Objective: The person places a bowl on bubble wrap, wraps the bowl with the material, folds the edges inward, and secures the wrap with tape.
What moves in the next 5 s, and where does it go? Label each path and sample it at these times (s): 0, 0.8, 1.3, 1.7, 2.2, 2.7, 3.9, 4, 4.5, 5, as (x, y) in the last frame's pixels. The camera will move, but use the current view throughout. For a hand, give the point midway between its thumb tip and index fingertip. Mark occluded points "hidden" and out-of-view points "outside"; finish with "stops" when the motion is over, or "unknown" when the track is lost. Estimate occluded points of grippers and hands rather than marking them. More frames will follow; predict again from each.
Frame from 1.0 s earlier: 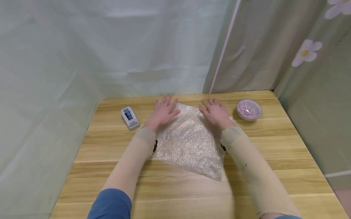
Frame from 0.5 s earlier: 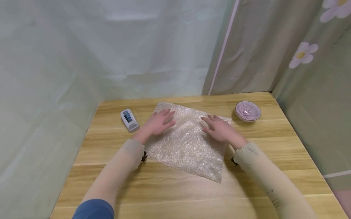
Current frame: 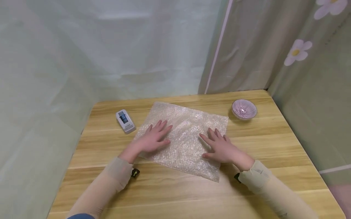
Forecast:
left hand: (165, 133) (162, 140) (175, 144) (176, 146) (175, 149) stops
right hand: (195, 145) (198, 154) (204, 153) (208, 151) unknown

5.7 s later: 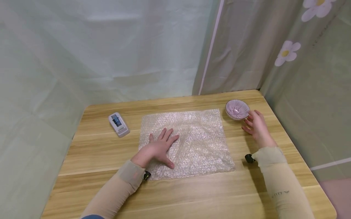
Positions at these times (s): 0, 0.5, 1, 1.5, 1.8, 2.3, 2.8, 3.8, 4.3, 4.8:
purple striped bowl: (237, 110) (238, 110) (238, 110) (238, 110) (237, 112) (221, 114) (196, 124) (185, 134) stops
right hand: (248, 111) (240, 111) (237, 112) (238, 114) (239, 114) (223, 116) (198, 125) (187, 133) stops

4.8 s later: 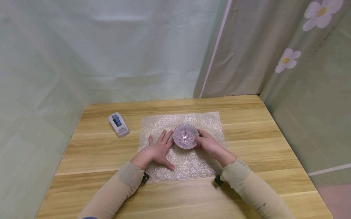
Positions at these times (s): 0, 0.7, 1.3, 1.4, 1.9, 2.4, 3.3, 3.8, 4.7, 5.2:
right hand: (188, 135) (188, 136) (188, 136) (187, 136) (187, 136) (187, 136) (205, 142) (217, 164) (223, 163) (221, 161)

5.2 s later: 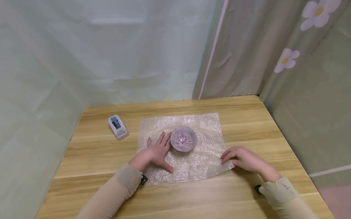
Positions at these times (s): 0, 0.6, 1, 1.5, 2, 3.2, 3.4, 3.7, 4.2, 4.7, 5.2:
right hand: (220, 163) (218, 157) (207, 139) (186, 129) (175, 131) (177, 137) (177, 137) (177, 133) stops

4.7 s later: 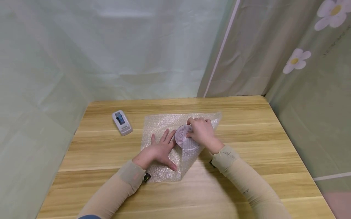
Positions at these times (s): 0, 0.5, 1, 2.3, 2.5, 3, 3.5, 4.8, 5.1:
left hand: (171, 154) (171, 154) (170, 153) (184, 150) stops
right hand: (181, 131) (181, 131) (181, 131) (181, 131) (181, 131) (180, 131) (184, 121) (215, 114) (214, 116)

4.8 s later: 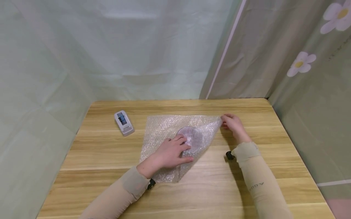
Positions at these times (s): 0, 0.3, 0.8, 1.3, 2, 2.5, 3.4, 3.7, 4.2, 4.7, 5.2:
right hand: (217, 116) (217, 118) (218, 114) (218, 109) (209, 111) (195, 123) (187, 136) (186, 138) (185, 140) (184, 143) (182, 148)

